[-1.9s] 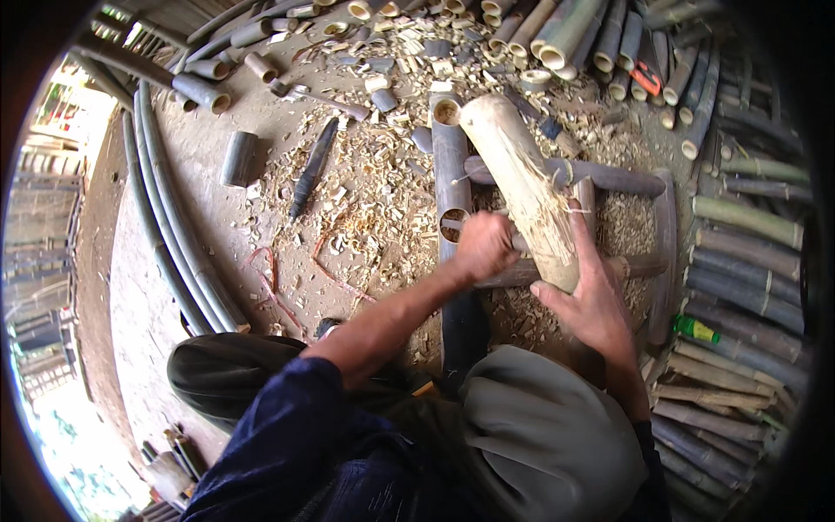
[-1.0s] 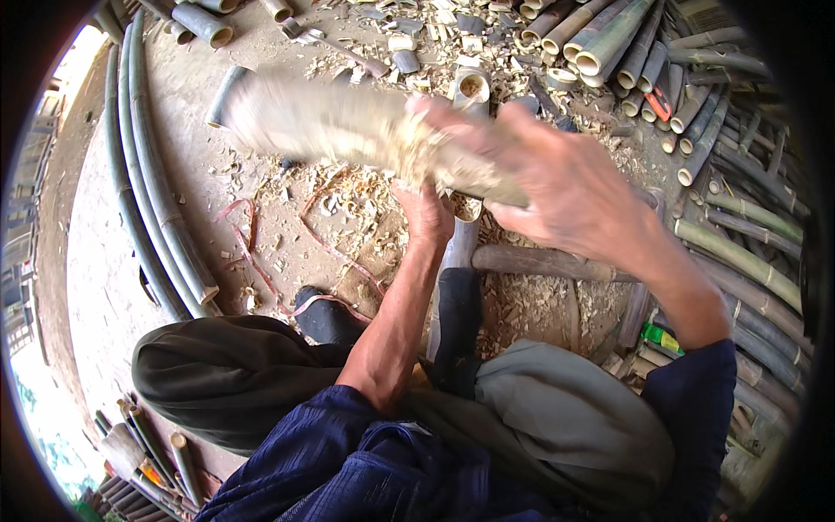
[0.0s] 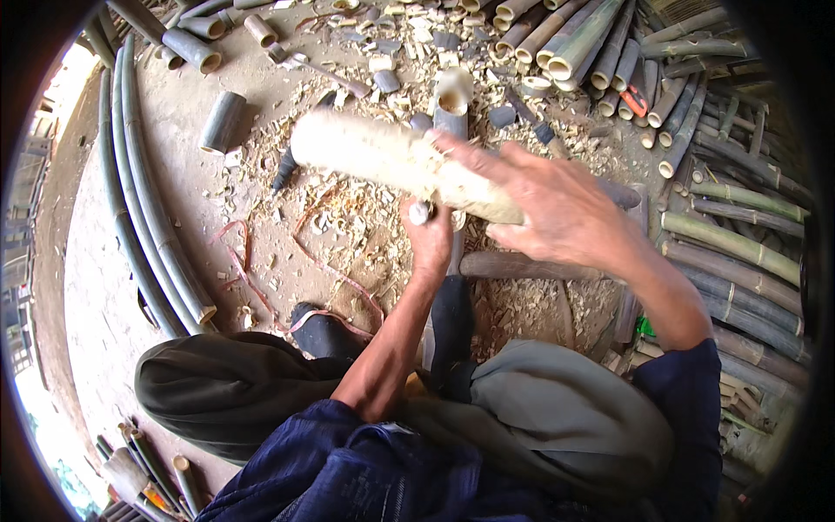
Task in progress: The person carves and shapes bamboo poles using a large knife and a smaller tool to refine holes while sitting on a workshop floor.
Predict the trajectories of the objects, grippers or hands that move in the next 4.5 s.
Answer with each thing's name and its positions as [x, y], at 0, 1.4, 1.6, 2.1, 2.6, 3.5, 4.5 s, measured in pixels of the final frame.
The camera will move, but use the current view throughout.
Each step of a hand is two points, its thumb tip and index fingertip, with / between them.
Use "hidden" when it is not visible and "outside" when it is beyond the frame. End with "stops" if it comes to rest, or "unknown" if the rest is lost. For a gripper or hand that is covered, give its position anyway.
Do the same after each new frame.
pale wooden club mallet: [444, 174] [443, 164] [472, 184] [478, 155] [534, 186] [516, 193] [579, 238]
wood-handled metal chisel: [421, 213] [446, 205] [446, 198] [443, 180] [458, 216] [453, 198] [557, 191]
left hand: [446, 190]/[445, 184] [481, 194]/[475, 178] [488, 196]/[487, 170] [480, 172]/[479, 161] [527, 219]/[520, 215] [511, 194]/[503, 187] [540, 210]/[519, 205]
right hand: [510, 224]/[448, 142] [534, 227]/[470, 136] [528, 236]/[481, 147] [529, 238]/[502, 138] [551, 259]/[557, 169] [537, 268]/[550, 186] [555, 279]/[593, 246]

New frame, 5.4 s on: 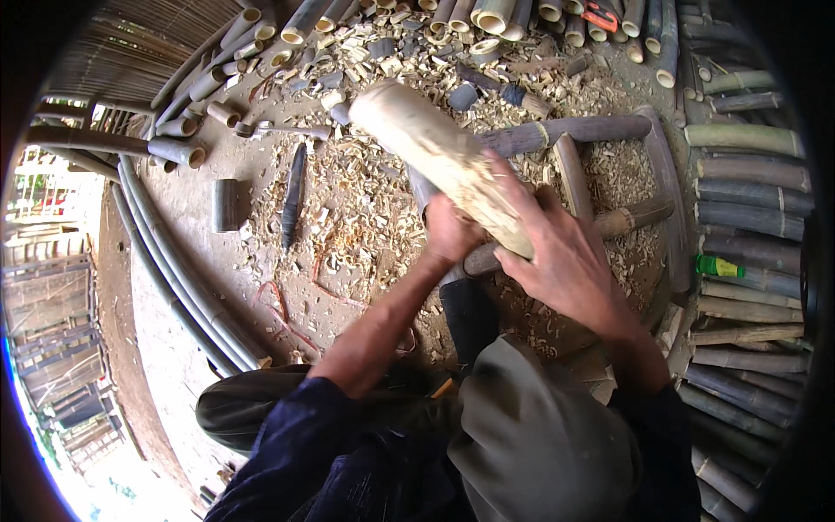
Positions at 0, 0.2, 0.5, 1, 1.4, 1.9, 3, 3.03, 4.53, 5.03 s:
pale wooden club mallet: [470, 183] [518, 206] [478, 234] [598, 296] stops
wood-handled metal chisel: [478, 232] [477, 244] [438, 240] [387, 266] [396, 284] stops
long green bamboo pole: [497, 12] [497, 12] [497, 12] [497, 12] [497, 12] outside [499, 56] [501, 62] hidden [641, 77]
left hand: [490, 215]/[483, 191] [506, 258]/[499, 236] [489, 239]/[485, 219] [360, 244]/[362, 245] [405, 205]/[434, 195] [358, 207]/[399, 201] [438, 327]/[450, 319] [433, 336]/[447, 325] [440, 82]/[354, 3] [564, 173]/[451, 62]
right hand: [508, 253]/[498, 160] [533, 290]/[560, 203] [507, 308]/[529, 228] [576, 325]/[596, 296] [493, 273]/[502, 227] [502, 28]/[520, 30] [536, 114]/[510, 126] [534, 100]/[499, 118] [416, 126]/[468, 27] unknown

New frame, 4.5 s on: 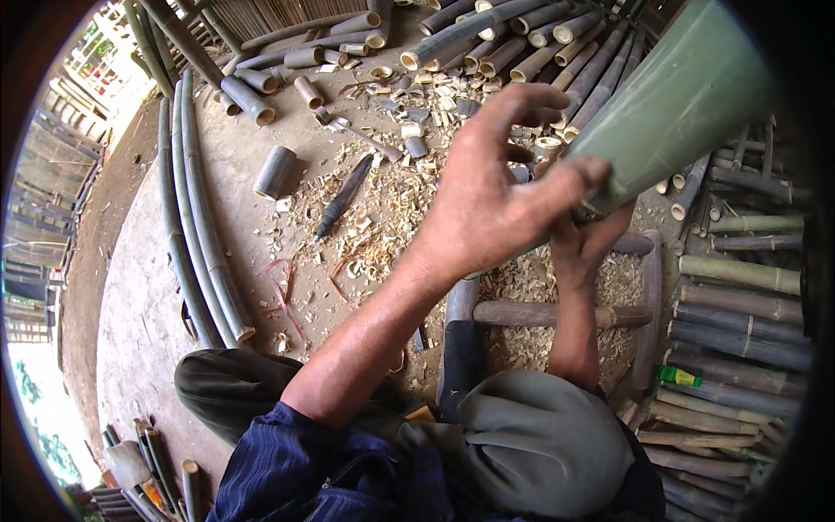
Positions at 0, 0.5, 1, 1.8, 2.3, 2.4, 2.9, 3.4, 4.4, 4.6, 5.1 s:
long green bamboo pole: [678, 104] [637, 189] [700, 241] [520, 41] [456, 215] [452, 216] [427, 211] [551, 175] [614, 140] outside hidden
curved knife with wrapped wooden handle: [553, 174] [553, 174] [553, 174] [553, 174] [553, 174] [566, 180] [542, 282] [510, 322] [562, 245] [568, 223] hidden
left hand: [597, 176]/[559, 102] [623, 241]/[600, 169] [611, 278]/[611, 193] [550, 248]/[534, 179] [522, 298]/[504, 170] [524, 303]/[506, 178] [516, 292]/[504, 167] [542, 264]/[513, 181] [545, 267]/[525, 185] [551, 250]/[521, 159] [555, 255]/[537, 188]

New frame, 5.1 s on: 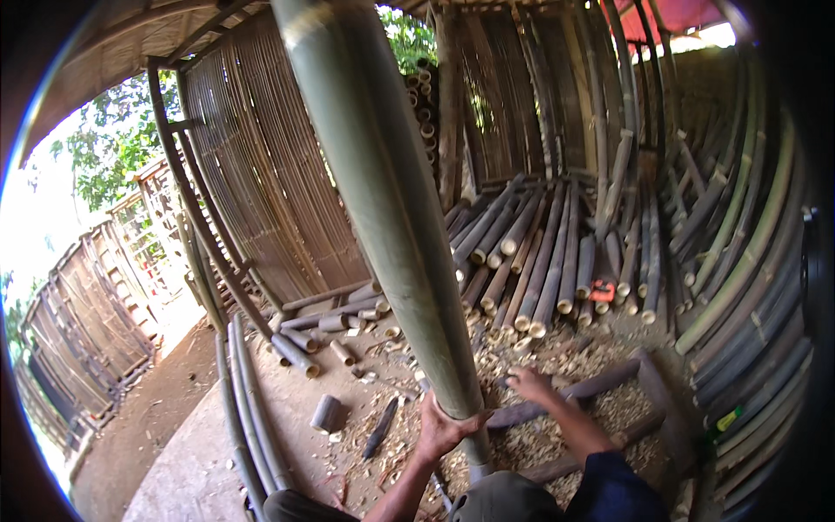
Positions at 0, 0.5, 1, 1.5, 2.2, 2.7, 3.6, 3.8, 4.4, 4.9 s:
long green bamboo pole: [378, 183] [450, 75] [548, 127] [652, 291] [661, 348] [660, 335] [517, 373] [524, 366] [554, 288] [544, 258]
curved knife with wrapped wooden handle: hidden hidden hidden hidden [505, 373] [505, 373] [505, 373] [505, 373] [505, 373] [529, 379]
left hand: [492, 416]/[472, 387] [497, 402]/[476, 363] [486, 436]/[484, 388] [484, 456]/[482, 419] [503, 449]/[494, 425] [508, 469]/[497, 434] outside outside [443, 459]/[437, 446] [426, 487]/[426, 484]
right hand: [507, 382]/[511, 373] [454, 336]/[451, 263] [462, 324]/[467, 288] [512, 307]/[514, 247] [460, 375]/[495, 295] [522, 289]/[525, 234] [509, 376]/[512, 381] [522, 373]/[527, 376] [529, 355]/[531, 366] [545, 388]/[540, 371]

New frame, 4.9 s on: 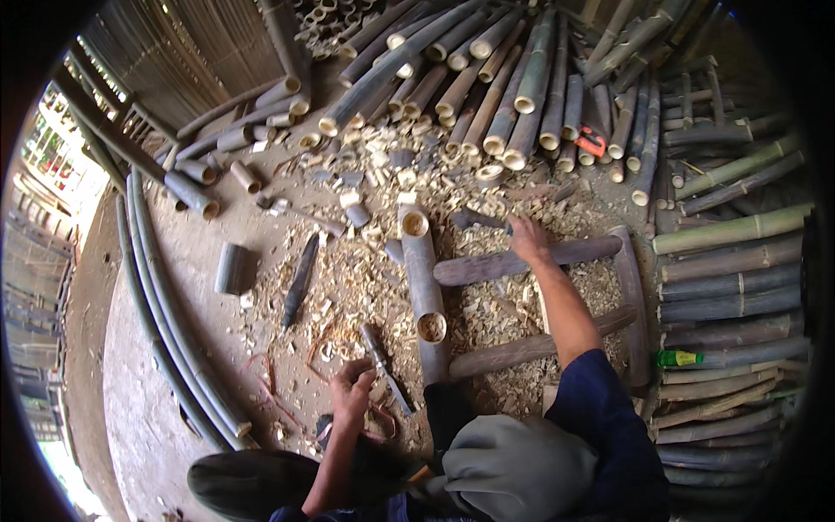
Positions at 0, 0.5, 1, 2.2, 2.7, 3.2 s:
curved knife with wrapped wooden handle: [504, 226] [490, 278] [464, 319] [458, 365] [457, 365] [469, 379]
left hand: [371, 371]/[370, 362] [381, 323]/[387, 329] [429, 304]/[407, 301] [444, 356]/[433, 356] [446, 348]/[434, 358] [456, 349]/[428, 354]
right hand: [514, 237]/[511, 213] [501, 293]/[492, 262] [498, 316]/[474, 307] [469, 358]/[458, 369] [465, 357]/[455, 364] [477, 369]/[464, 373]

